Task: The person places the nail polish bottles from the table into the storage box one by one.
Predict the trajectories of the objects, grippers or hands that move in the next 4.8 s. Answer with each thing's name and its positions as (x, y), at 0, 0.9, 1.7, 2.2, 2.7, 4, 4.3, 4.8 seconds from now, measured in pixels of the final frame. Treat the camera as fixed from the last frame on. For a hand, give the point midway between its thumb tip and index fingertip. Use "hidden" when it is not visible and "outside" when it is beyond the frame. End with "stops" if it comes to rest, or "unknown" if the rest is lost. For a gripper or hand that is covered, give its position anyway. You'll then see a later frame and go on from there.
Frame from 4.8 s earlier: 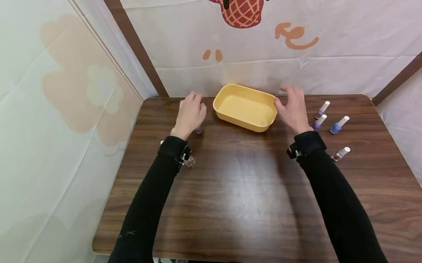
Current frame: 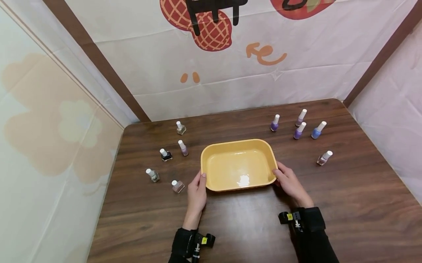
right hand: (261, 165) (278, 151) (294, 133) (292, 130) (292, 129) (291, 129) (293, 128) (291, 124)

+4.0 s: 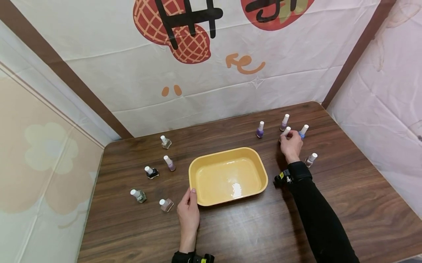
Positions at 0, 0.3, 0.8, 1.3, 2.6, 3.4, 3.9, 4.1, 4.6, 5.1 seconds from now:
light purple nail polish bottle: (285, 134) (286, 133) (285, 130) (279, 126) (253, 129) (231, 136) (220, 140) (216, 142) (206, 149) (200, 155)
right hand: (276, 133) (277, 132) (276, 129) (270, 126) (244, 130) (223, 137) (212, 141) (208, 144) (197, 152) (192, 159)

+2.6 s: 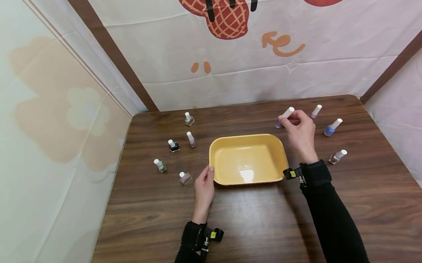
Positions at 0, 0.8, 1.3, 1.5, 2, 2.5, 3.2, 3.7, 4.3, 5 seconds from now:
light purple nail polish bottle: (285, 117) (260, 122) (248, 124) (244, 126) (233, 132) (225, 138) (221, 145) (220, 147) stops
right hand: (274, 117) (249, 122) (238, 125) (234, 127) (222, 135) (216, 141) (212, 148) (211, 150) stops

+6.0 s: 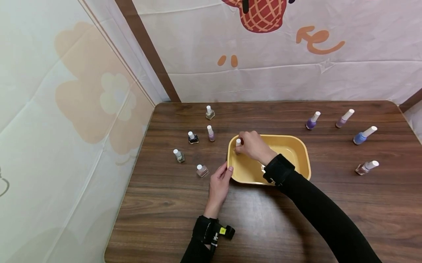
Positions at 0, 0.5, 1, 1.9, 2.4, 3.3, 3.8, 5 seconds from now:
right hand: (229, 147) (233, 141) (247, 132) (306, 112) (315, 114) (305, 119) stops

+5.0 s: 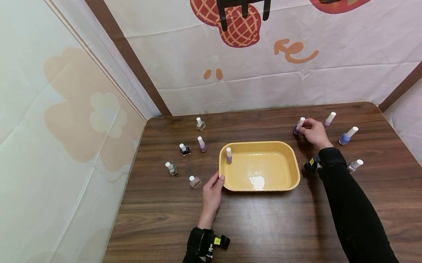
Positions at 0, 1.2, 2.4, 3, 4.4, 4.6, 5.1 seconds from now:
dark purple nail polish bottle: (299, 126) (302, 122) (294, 113) (284, 115) (263, 123) (260, 124) (254, 130)
right hand: (289, 125) (291, 122) (283, 114) (274, 117) (253, 126) (250, 127) (244, 133)

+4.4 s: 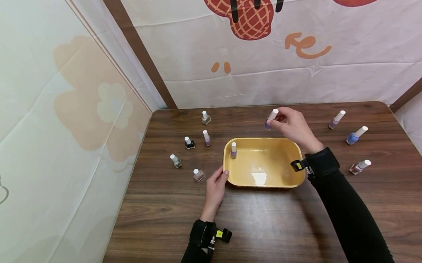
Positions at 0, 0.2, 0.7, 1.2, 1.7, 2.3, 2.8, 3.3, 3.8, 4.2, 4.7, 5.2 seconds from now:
dark purple nail polish bottle: (272, 118) (269, 120) (262, 126) (255, 132) (252, 137) (249, 141) (248, 145) (248, 147) stops
right hand: (260, 121) (258, 123) (251, 128) (245, 135) (242, 140) (239, 144) (238, 146) (237, 149) stops

